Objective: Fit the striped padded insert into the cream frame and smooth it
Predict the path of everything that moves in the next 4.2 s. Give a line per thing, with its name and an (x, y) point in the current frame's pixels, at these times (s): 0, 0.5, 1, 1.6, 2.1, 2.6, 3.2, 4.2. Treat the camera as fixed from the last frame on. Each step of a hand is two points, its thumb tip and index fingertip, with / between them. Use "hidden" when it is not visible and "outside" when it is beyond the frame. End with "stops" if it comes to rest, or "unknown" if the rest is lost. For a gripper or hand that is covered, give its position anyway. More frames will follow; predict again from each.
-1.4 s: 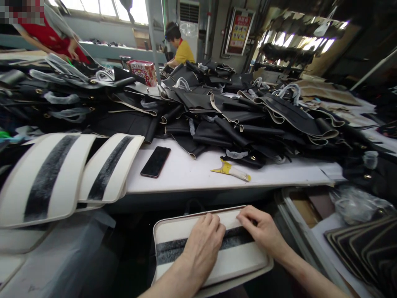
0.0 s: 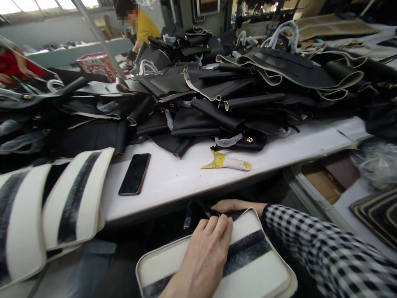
cream padded insert with black stripe: (214, 265) (215, 282) (210, 276) (201, 287) (191, 295) outside (180, 297) (202, 293)
left hand: (222, 241)/(233, 220) (217, 246)/(227, 239) (191, 247)/(190, 240) (168, 259)/(169, 252) (152, 270)/(158, 255) (135, 282)/(144, 263) (142, 272)/(145, 259) (158, 265)/(159, 254)

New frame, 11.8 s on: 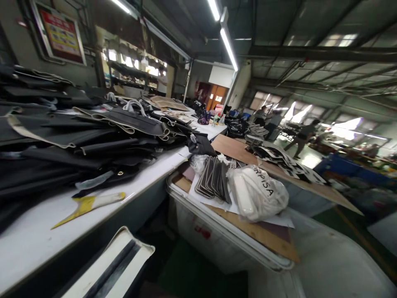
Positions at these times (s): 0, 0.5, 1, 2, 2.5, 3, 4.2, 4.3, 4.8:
yellow scraper tool: (92, 204) (92, 204) (92, 204) hidden hidden (155, 234) (162, 254) stops

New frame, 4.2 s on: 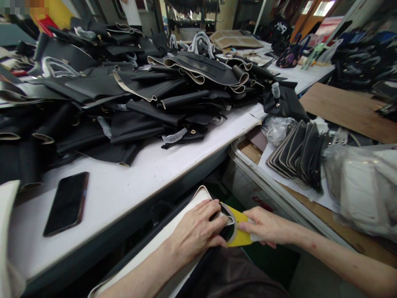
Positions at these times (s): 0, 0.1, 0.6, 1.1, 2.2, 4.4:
cream padded insert with black stripe: (171, 250) (170, 250) (169, 251) (166, 251) (168, 256) (182, 243)
black bag body with cream rim: (194, 277) (193, 277) (192, 277) (191, 275) (195, 281) (223, 241)
yellow scraper tool: (243, 230) (243, 230) (242, 229) (241, 232) (237, 242) (222, 187)
left hand: (230, 251)/(228, 223) (230, 252)/(228, 223) (230, 252)/(227, 221) (229, 253)/(226, 219) (222, 239)/(225, 214) (198, 195)/(199, 199)
right hand: (238, 224)/(244, 232) (238, 224)/(245, 232) (235, 224)/(243, 232) (229, 224)/(237, 234) (220, 222)/(226, 247) (212, 183)/(218, 198)

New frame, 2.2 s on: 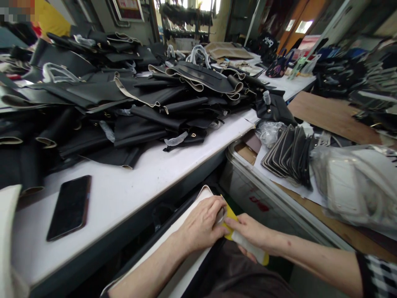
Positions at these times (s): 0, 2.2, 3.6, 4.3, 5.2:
cream padded insert with black stripe: (177, 251) (188, 239) (191, 237) (190, 240) (180, 249)
black bag body with cream rim: (203, 272) (227, 234) (225, 233) (225, 237) (211, 262)
yellow scraper tool: (239, 234) (222, 186) (213, 184) (215, 188) (217, 192)
left hand: (226, 232)/(228, 208) (201, 193)/(202, 198) (202, 193)/(200, 198) (203, 194)/(199, 199) (194, 193)/(198, 196)
right hand: (223, 217)/(230, 240) (213, 182)/(218, 197) (194, 181)/(206, 180) (196, 181)/(207, 183) (206, 177)/(216, 187)

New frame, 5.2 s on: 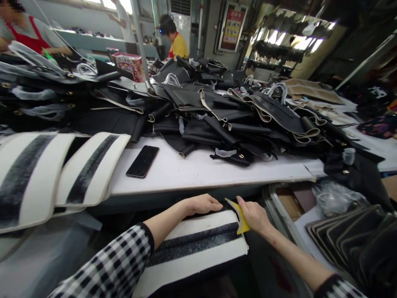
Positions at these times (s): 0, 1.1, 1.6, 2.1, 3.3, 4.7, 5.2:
cream padded insert with black stripe: (192, 243) (182, 246) (184, 247) (182, 247) (162, 252) (160, 256) (162, 257)
black bag body with cream rim: (214, 277) (133, 282) (145, 262) (144, 261) (124, 275) outside outside
yellow scraper tool: (242, 219) (172, 215) (164, 221) (164, 224) (157, 222) (149, 224) (155, 226)
left hand: (224, 205)/(224, 211) (139, 236)/(156, 236) (147, 222)/(157, 231) (132, 231)/(148, 225) (124, 242)/(142, 230) (130, 244)/(133, 234) (134, 246)/(139, 232)
right hand: (238, 199)/(242, 214) (154, 203)/(173, 210) (145, 206)/(165, 213) (144, 214)/(167, 217) (138, 210)/(159, 214) (119, 228)/(145, 220) (126, 229)/(151, 223)

